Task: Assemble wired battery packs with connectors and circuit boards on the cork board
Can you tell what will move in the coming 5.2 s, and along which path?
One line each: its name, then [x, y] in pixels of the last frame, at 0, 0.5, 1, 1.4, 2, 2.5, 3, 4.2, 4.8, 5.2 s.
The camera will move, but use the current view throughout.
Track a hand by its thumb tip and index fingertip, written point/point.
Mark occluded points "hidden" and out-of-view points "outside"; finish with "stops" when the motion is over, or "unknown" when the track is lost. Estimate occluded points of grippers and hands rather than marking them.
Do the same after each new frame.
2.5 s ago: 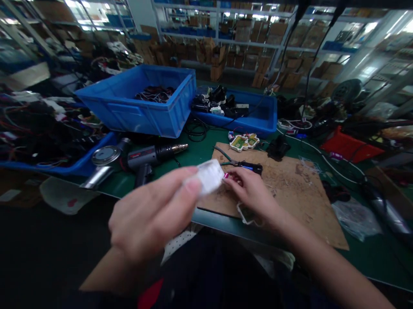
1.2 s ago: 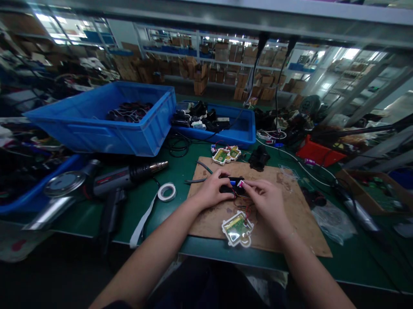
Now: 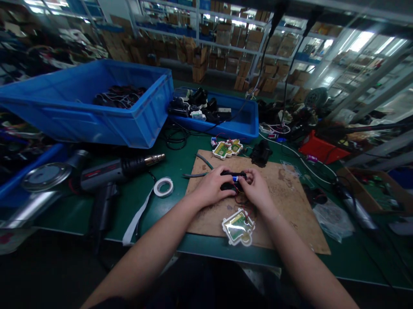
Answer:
black wired housing with blue battery: [235, 180] [239, 186] [243, 188] [242, 187] [239, 188] [238, 188] stops
left hand: [235, 193]/[235, 185] [234, 191]/[234, 188] [233, 185]/[234, 182] [232, 185]/[233, 183] [232, 186]/[233, 184] [230, 185]/[233, 184] [222, 169]/[223, 168] [230, 246]/[235, 241] [236, 244]/[244, 235] [225, 229]/[224, 216]
right hand: [239, 177]/[242, 172] [258, 183]/[258, 177] [315, 179]/[319, 179] [342, 169]/[341, 168] [324, 187]/[317, 173] [310, 228]/[300, 218] [297, 226]/[295, 226] [248, 238]/[245, 235] [264, 236]/[262, 226] [261, 222]/[260, 216]

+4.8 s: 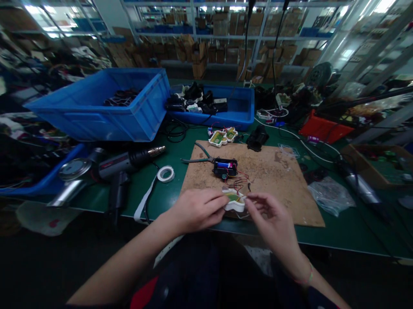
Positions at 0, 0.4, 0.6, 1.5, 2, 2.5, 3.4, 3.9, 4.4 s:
white casing with green circuit board: [234, 201] [225, 196] [215, 186] [212, 201] [215, 209] stops
left hand: [222, 211]/[230, 205] [211, 198]/[212, 190] [202, 182]/[206, 181] [197, 197]/[200, 190] [198, 207]/[211, 206] [220, 169]/[220, 171] [220, 159]/[220, 159] stops
right hand: [247, 203]/[247, 197] [245, 193]/[246, 189] [246, 185]/[247, 181] [228, 164]/[227, 163] [234, 158]/[235, 157] [229, 167]/[229, 164] [233, 160]/[232, 159] [237, 156]/[236, 155] [236, 165]/[234, 158]

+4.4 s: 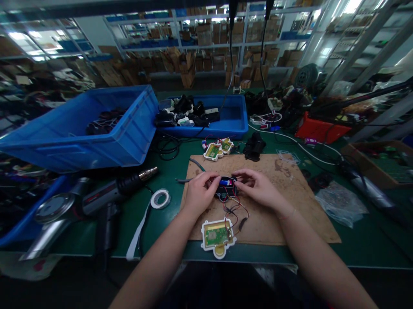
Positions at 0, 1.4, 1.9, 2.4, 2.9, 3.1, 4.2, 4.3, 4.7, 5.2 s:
left hand: [220, 178]/[221, 178] [219, 179]/[219, 180] [219, 179]/[219, 180] [223, 177]/[220, 178] [216, 175]/[213, 176] [216, 174]/[215, 177] [214, 176]/[215, 178] [215, 177]/[215, 179] [213, 183]/[216, 176] [215, 194]/[216, 177]
right hand: [235, 184]/[232, 175] [235, 179]/[235, 178] [234, 180]/[234, 176] [233, 179]/[233, 176] [234, 179]/[233, 176] [234, 179]/[233, 176] [234, 180]/[232, 176] [234, 180]/[232, 176] [236, 186]/[233, 176] [234, 195]/[233, 177]

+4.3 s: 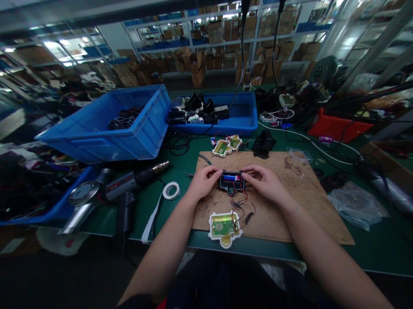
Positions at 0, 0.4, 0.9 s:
left hand: [223, 172]/[223, 174] [221, 177]/[224, 171] [223, 188]/[224, 172]
right hand: [242, 175]/[240, 172] [243, 181]/[241, 172] [241, 190]/[240, 172]

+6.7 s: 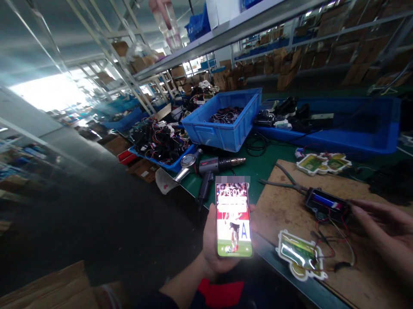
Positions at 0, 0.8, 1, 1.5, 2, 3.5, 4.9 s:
smartphone: [234, 216] [238, 215] [242, 215] [240, 212] [239, 209] [245, 207] [246, 213]
left hand: [214, 204]/[245, 203] [220, 202]/[250, 200] [225, 202]/[254, 203] [243, 228]/[240, 204] [243, 222]/[239, 201] [249, 240]/[237, 197] [265, 255]/[232, 195]
right hand: [356, 212]/[354, 204] [353, 213]/[352, 205] [353, 213]/[351, 205] [352, 213]/[352, 206] [352, 212]/[351, 205] [342, 220]/[339, 208] [348, 226]/[343, 201]

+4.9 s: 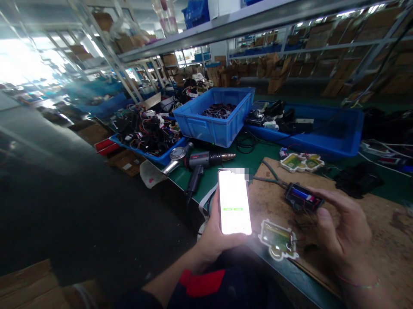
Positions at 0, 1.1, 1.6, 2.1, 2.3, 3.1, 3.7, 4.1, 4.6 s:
right hand: [318, 212]/[317, 192] [304, 211]/[303, 196] [303, 210]/[301, 196] [302, 210]/[300, 197] stops

